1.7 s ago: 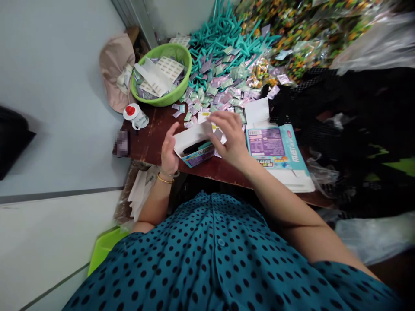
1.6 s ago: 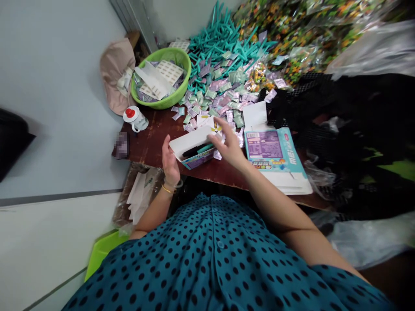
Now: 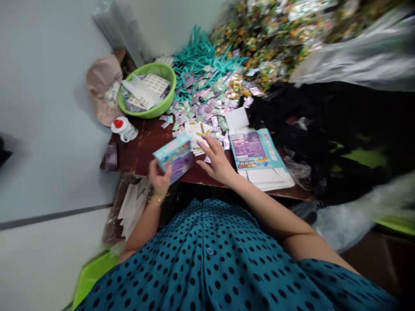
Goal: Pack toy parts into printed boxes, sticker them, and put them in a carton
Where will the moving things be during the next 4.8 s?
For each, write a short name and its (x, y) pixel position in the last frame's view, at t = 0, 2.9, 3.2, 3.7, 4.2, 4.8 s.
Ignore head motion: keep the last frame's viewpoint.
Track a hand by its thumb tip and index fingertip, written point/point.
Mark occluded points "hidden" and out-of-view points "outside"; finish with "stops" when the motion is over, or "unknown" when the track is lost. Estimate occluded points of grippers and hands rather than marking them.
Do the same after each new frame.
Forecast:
printed teal toy box: (174, 157) (153, 158) stops
printed teal toy box: (254, 153) (216, 198) (214, 204) (213, 198) stops
left hand: (169, 164)/(158, 156) (198, 164)/(204, 157) (197, 168)/(202, 163) (196, 166)/(199, 166) (187, 170)/(193, 173) (182, 172)/(186, 166)
right hand: (200, 159)/(197, 143) (223, 158)/(226, 161) (223, 161)/(212, 170) (212, 166)/(204, 163) (219, 172)/(213, 167) (209, 186)/(210, 175)

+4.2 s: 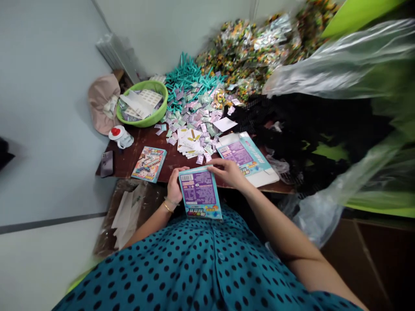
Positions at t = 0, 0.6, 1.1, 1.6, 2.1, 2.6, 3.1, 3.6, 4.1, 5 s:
printed teal toy box: (200, 193) (196, 191) (197, 168) (185, 167) (172, 165) (178, 165) (177, 160) (170, 162) (160, 146) (175, 141)
white paper leaflet: (225, 124) (225, 124) (225, 124) (225, 124) (225, 124) (225, 124) (222, 127) (195, 147) hidden hidden
left hand: (179, 169)/(184, 172) (174, 171)/(179, 167) (193, 169)/(191, 159) (205, 179)/(206, 168) (166, 163)/(167, 160) (175, 166)/(177, 162) (169, 159)/(171, 159) (165, 157)/(167, 157) (152, 134)/(154, 136) (176, 141)/(178, 134)
right hand: (206, 168)/(202, 165) (199, 181)/(199, 173) (210, 170)/(216, 159) (207, 157)/(205, 144) (210, 186)/(209, 175) (191, 172)/(183, 167) (216, 126)/(208, 128) (189, 143)/(182, 142) (198, 94)/(194, 95) (243, 118)/(249, 105)

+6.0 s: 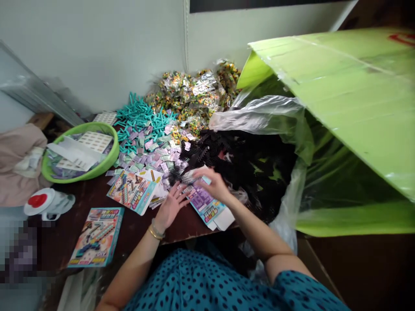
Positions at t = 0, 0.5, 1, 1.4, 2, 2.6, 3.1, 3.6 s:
teal T-shaped plastic part: hidden hidden hidden hidden (141, 194) (176, 197) (147, 203) (160, 194)
clear bag of colorful bricks: hidden hidden hidden (154, 197) (145, 204) (177, 206) (153, 213) (170, 206)
black perforated plate: (187, 179) (175, 190) (161, 183) (145, 178) (157, 183) (170, 187) (148, 193) (162, 188)
left hand: (171, 191)/(180, 183) (170, 193)/(170, 190) (149, 178)/(165, 175) (142, 185)/(144, 183) (139, 193)/(142, 188) (161, 212)/(147, 194) (110, 210)/(124, 200) (136, 210)/(143, 199)
right hand: (195, 185)/(193, 182) (191, 126)/(196, 118) unknown

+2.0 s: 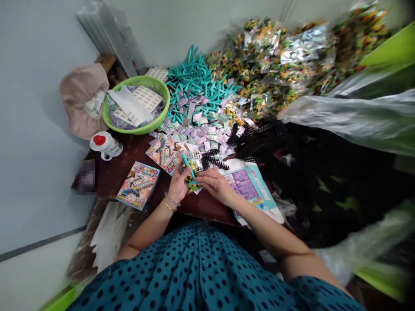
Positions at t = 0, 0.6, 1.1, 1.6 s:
printed teal toy box: (167, 154) (174, 156) (168, 157) (176, 160)
teal T-shaped plastic part: (189, 167) (222, 182) (197, 178) (209, 174)
clear bag of colorful bricks: (191, 177) (220, 191) (200, 190) (215, 190)
black perforated plate: (205, 160) (219, 170) (201, 169) (213, 169)
left hand: (188, 165)/(188, 160) (201, 190)/(191, 167) (164, 172)/(172, 166) (185, 181)/(189, 171)
right hand: (203, 183)/(197, 182) (231, 192)/(233, 181) (211, 184)/(208, 172) (220, 181)/(222, 172)

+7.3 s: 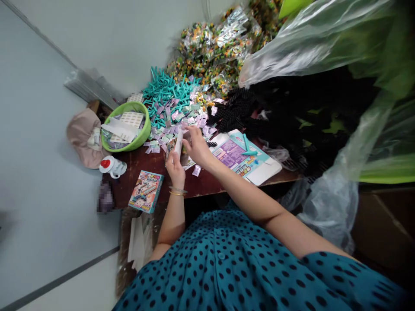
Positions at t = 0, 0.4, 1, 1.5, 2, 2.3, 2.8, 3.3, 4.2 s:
printed teal toy box: (177, 149) (173, 157) (203, 168) (198, 174) (201, 171) (200, 173) (196, 174) (170, 178) (134, 182)
left hand: (175, 151)/(178, 146) (148, 160)/(159, 153) (185, 171)/(191, 164) (189, 170)/(194, 164) (186, 173)/(192, 159) (197, 185)/(194, 171) (191, 183)/(189, 177) unknown
right hand: (186, 139)/(182, 131) (186, 152)/(181, 139) unknown

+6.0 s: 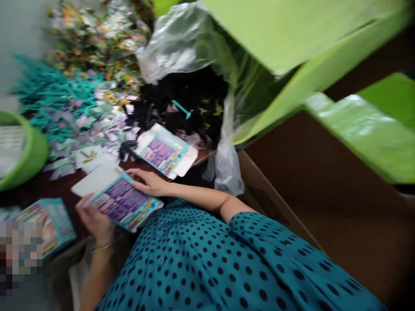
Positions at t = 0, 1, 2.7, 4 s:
printed teal toy box: (122, 199) (123, 217) (99, 195) (49, 232)
left hand: (89, 207)/(94, 199) (96, 214)/(102, 208) (95, 218)/(80, 210) (22, 250)/(45, 234)
right hand: (128, 185)/(122, 171) (116, 190)/(109, 184) (101, 203)/(94, 197) (90, 170)/(91, 169)

